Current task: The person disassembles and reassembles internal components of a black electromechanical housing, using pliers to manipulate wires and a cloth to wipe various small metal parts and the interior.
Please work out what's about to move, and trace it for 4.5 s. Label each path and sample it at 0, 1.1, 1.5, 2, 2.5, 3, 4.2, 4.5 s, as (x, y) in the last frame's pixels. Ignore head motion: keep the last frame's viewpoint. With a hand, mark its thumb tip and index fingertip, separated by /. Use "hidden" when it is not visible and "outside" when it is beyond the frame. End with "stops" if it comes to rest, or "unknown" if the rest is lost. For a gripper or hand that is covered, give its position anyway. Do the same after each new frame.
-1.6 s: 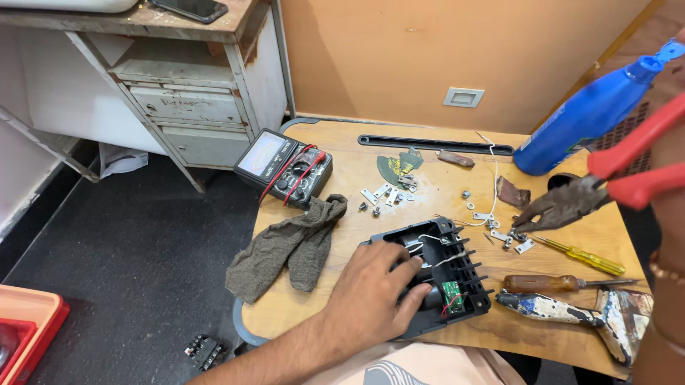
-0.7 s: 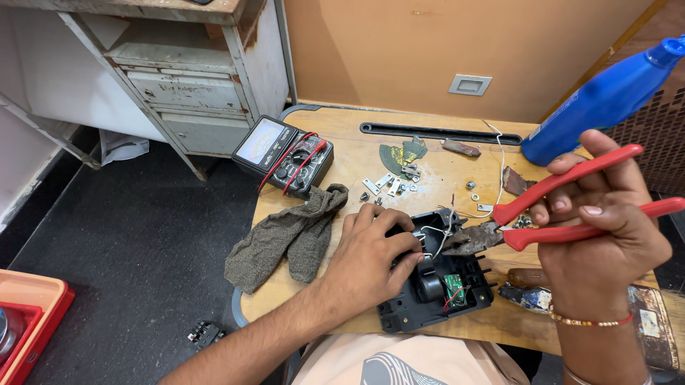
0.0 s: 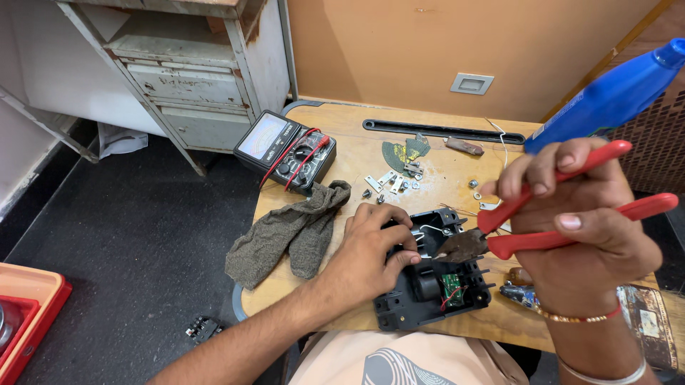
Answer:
red-handled pliers: (514, 225) (459, 223) (490, 213) (462, 221) (445, 221) (462, 218) (479, 219) (472, 223)
left hand: (414, 260)/(408, 254) (407, 265)/(393, 265) (402, 266)/(394, 265) stops
right hand: (562, 221)/(568, 181) (448, 254)/(459, 189) (523, 229)/(531, 164) (478, 246)/(481, 169) (451, 242)/(451, 159) (493, 240)/(489, 115) (515, 240)/(505, 128) (507, 257)/(488, 116)

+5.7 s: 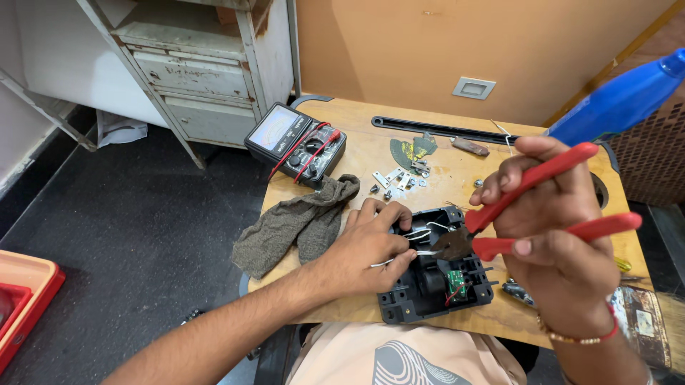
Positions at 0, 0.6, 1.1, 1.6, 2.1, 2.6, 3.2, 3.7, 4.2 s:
red-handled pliers: (501, 222) (423, 197) (437, 195) (669, 227) (582, 191) (562, 190) (602, 212) stops
black electromechanical housing: (433, 266) (428, 284) (432, 272) (432, 265) (433, 266) (433, 265) (436, 260) (421, 265) (439, 251)
left hand: (409, 264)/(398, 263) (404, 262)/(401, 255) (404, 262)/(400, 255) (405, 259)/(398, 256) (403, 259)/(387, 252) (399, 262)/(385, 250) (398, 272)/(397, 254) (384, 259)/(390, 247) (423, 224)/(426, 218)
right hand: (524, 252)/(522, 154) (410, 239)/(394, 158) (436, 222)/(416, 138) (684, 187)/(677, 143) (559, 202)/(587, 187) (548, 199)/(559, 173) (474, 255)/(467, 240) (422, 268)/(431, 245) (441, 250)/(458, 235)

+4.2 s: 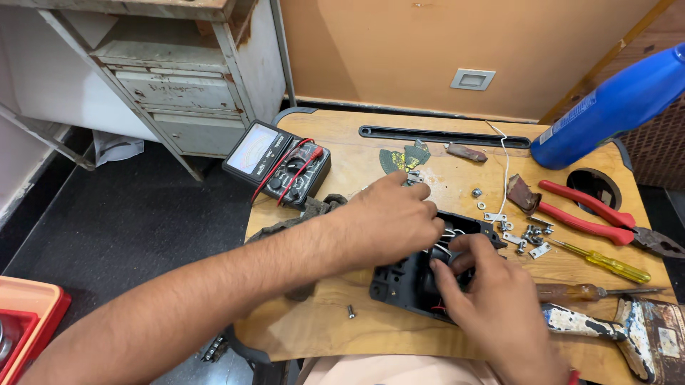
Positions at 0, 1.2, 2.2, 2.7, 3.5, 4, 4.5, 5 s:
black electromechanical housing: (430, 267) (450, 264) (454, 266) (451, 263) (447, 268) stops
left hand: (412, 239)/(416, 233) (471, 322)/(409, 226) (420, 298)/(440, 220) (446, 267)/(431, 244) (444, 268)/(422, 241) (446, 270)/(422, 238) (446, 270)/(422, 239) (444, 269)/(421, 232)
right hand: (433, 266)/(451, 248) (421, 215)/(426, 201) (499, 218)/(467, 197) (469, 205)/(447, 192) (439, 212)/(435, 206) (441, 210)/(435, 206) (438, 216)/(437, 214) (432, 216)/(435, 216)

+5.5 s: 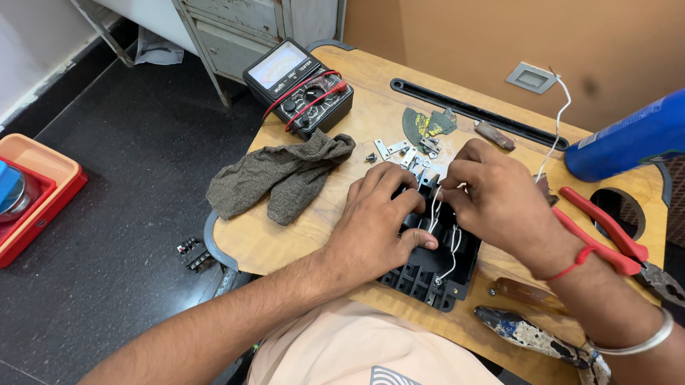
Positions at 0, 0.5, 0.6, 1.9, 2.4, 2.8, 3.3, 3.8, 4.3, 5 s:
left hand: (432, 246)/(417, 213) (432, 246)/(418, 213) (433, 244)/(419, 211) (434, 247)/(416, 215) (433, 244)/(417, 212) (434, 245)/(408, 206) (427, 237)/(415, 219) (420, 235)/(414, 207) (418, 231)/(413, 210) (409, 238)/(418, 208)
right hand: (444, 195)/(450, 188) (441, 192)/(442, 184) (440, 191)/(441, 185) (458, 195)/(460, 181) (455, 204)/(449, 193) (438, 209)/(451, 201) (442, 205)/(448, 191) (443, 212)/(442, 203) (438, 255)/(437, 198) (441, 240)/(449, 200)

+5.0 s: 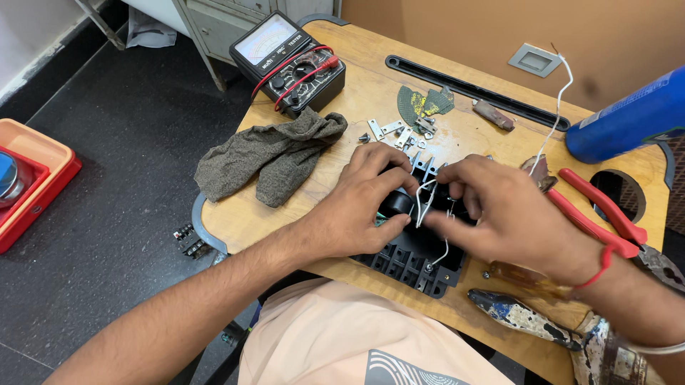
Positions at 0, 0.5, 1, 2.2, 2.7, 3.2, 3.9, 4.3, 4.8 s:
left hand: (402, 222)/(411, 191) (411, 239)/(421, 199) (413, 239)/(415, 195) (423, 240)/(419, 200) (425, 239)/(419, 198) (422, 242)/(422, 198) (430, 244)/(421, 200) stops
right hand: (435, 223)/(443, 183) (453, 211)/(454, 189) (469, 205)/(460, 192) (469, 211)/(473, 194) (463, 214)/(474, 195) (478, 215)/(467, 194) (489, 211)/(462, 193) (508, 217)/(464, 197) (496, 211)/(469, 193)

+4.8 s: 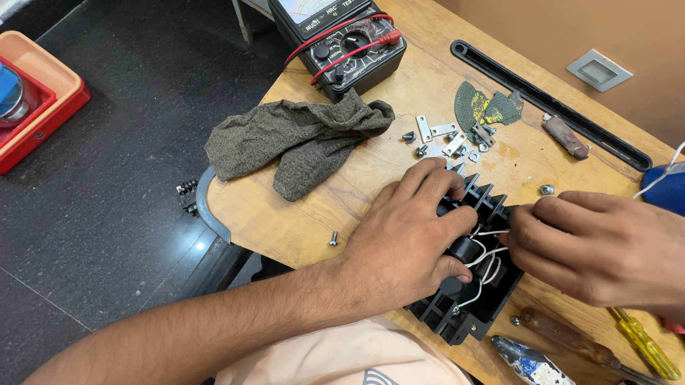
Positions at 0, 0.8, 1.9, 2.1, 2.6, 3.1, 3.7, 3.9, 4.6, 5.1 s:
red-handled pliers: (674, 326) (674, 326) (674, 326) (674, 326) (674, 326) (674, 326) (674, 326) outside outside outside
black electromechanical housing: (463, 262) (472, 267) (459, 271) (457, 272) (453, 273) (459, 274) (469, 282) (460, 278) (451, 270) (472, 254)
left hand: (465, 282)/(465, 230) (468, 284)/(455, 236) (464, 288)/(456, 230) (465, 286)/(454, 234) (465, 290)/(447, 243) (461, 280)/(455, 245) (440, 270)/(502, 197) (435, 268)/(511, 200) (434, 268)/(451, 169) (464, 265)/(434, 159)
right hand: (546, 260)/(519, 234) (513, 232)/(502, 211) (493, 254)/(480, 229) (492, 261)/(473, 229) (463, 277)/(460, 232) (575, 280)/(563, 251) (611, 286)/(653, 242) (623, 287)/(650, 240) outside outside

